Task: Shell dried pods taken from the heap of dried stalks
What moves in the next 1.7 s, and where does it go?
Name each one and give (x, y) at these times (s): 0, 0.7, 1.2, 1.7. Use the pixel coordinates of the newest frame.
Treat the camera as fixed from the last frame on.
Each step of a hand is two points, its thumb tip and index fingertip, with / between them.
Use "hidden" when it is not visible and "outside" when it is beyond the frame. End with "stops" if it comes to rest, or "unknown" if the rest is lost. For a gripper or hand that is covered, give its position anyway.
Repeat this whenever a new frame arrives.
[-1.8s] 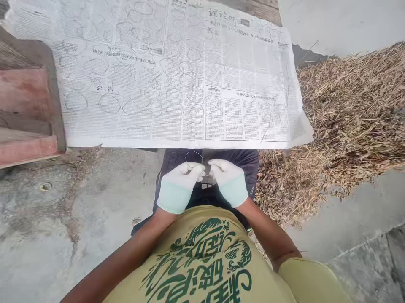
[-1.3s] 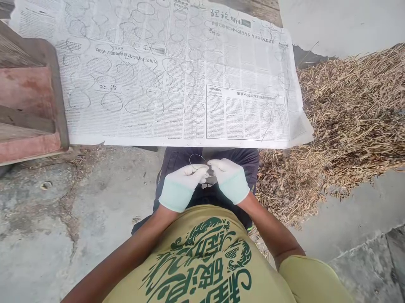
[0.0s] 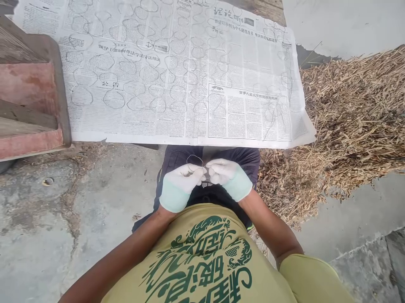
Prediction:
left hand: (202, 170)/(204, 171) (196, 167)/(189, 148) (196, 166)/(201, 168) (197, 167)/(200, 157)
right hand: (208, 168)/(207, 165) (215, 163)/(211, 161) stops

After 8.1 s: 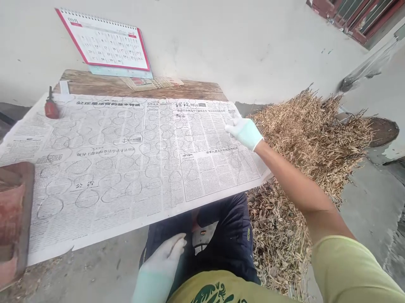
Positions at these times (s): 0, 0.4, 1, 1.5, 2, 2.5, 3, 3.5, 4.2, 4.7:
thin piece of wire: hidden (187, 208) (189, 211) (201, 212) (201, 218) (197, 226) (193, 226) (198, 230) (191, 225) (181, 224)
left hand: (181, 240)/(182, 237) (165, 210)/(167, 197) (172, 224)/(181, 214) (183, 233)/(199, 223) (194, 247)/(199, 227) (186, 233)/(189, 220) (186, 236)/(190, 232) (198, 231)/(194, 234) (198, 231)/(200, 231) (200, 240)/(197, 242)
right hand: (228, 128)/(230, 134) (196, 202)/(210, 218) (205, 205)/(201, 215) (212, 208)/(205, 226) (207, 225)/(207, 230) (200, 217)/(198, 225) (195, 217)/(194, 222) (189, 217)/(193, 224) (189, 222)/(192, 230) (184, 227)/(188, 237)

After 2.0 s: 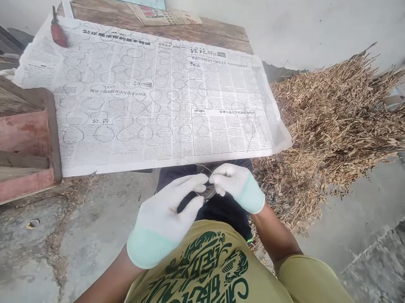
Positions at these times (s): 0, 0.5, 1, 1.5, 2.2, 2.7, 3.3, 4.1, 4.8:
thin piece of wire: (208, 171) (203, 176) (200, 176) (204, 182) (198, 177) (188, 173) (198, 188) (191, 180) (185, 181)
left hand: (199, 192)/(205, 178) (192, 179)/(196, 170) (193, 182)/(196, 181) (203, 182)/(200, 185) (203, 183)/(205, 185) (204, 191)/(202, 192) (203, 190)/(199, 192) (184, 182)/(192, 174) (186, 182)/(188, 183)
right hand: (213, 179)/(212, 183) (207, 170)/(205, 176) (203, 169)/(200, 174) (196, 169)/(199, 176) (196, 173)/(198, 181) (191, 176)/(194, 185) (192, 170)/(192, 177) (196, 189)/(195, 194) (190, 191)/(190, 201)

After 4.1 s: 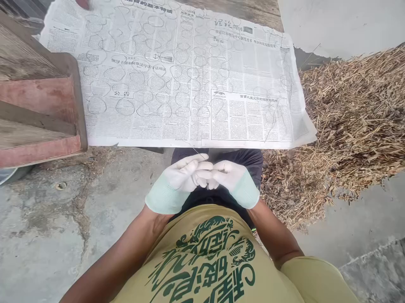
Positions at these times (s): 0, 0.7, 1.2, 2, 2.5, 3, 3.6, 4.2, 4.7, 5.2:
thin piece of wire: (206, 163) (201, 164) (203, 168) (199, 165) (205, 170) (205, 170) (203, 180) (198, 199) (203, 194) (204, 190)
left hand: (202, 164)/(208, 158) (202, 165)/(203, 167) (194, 167)/(202, 158) (198, 178)/(199, 186) (203, 173)/(205, 174) (205, 169)/(203, 168) (210, 187)/(207, 191) (205, 209)/(203, 214) (207, 205)/(206, 208) (204, 196)/(202, 197)
right hand: (210, 173)/(208, 178) (205, 174)/(204, 184) (206, 175)/(207, 181) (209, 172)/(199, 169) (212, 170)/(201, 169) (214, 168)/(204, 172) (200, 173)/(189, 173) (200, 176)/(199, 180) (204, 180)/(218, 180) (201, 178)/(220, 177)

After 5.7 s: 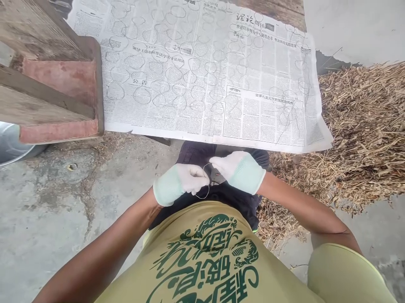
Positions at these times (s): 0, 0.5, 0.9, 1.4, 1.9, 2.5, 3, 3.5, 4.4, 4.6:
thin piece of wire: (207, 180) (209, 175) (208, 177) (208, 177) (206, 178) (203, 183) (203, 180) (207, 167) (204, 180) (206, 180)
left hand: (206, 183)/(205, 186) (209, 179)/(207, 182) (207, 186)/(204, 190) (210, 181)/(206, 185) (205, 187)/(202, 190) (204, 187)/(200, 190) (205, 184)/(201, 187) (208, 167)/(203, 172) (203, 185)/(201, 188) (207, 182)/(204, 185)
right hand: (216, 171)/(217, 170) (209, 163)/(211, 158) (221, 166)/(218, 171) (211, 169)/(213, 173) (227, 168)/(214, 163) (217, 182)/(215, 184) (212, 181)/(226, 182) (202, 163)/(220, 172) (216, 175)/(216, 179) (214, 176)/(222, 181)

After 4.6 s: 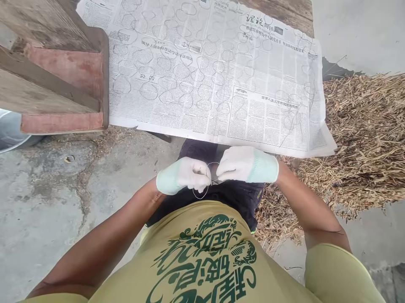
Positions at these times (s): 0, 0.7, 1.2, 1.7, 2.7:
thin piece of wire: (208, 180) (214, 171) (213, 172) (211, 176) (220, 160)
left hand: (210, 182)/(206, 185) (217, 171)/(213, 174) (217, 171)/(212, 174) (214, 175)/(210, 178) (218, 172)/(219, 160)
right hand: (216, 176)/(224, 181) (220, 166)/(228, 174) (217, 169)/(222, 173) (215, 160)/(212, 164) (222, 147)/(224, 158)

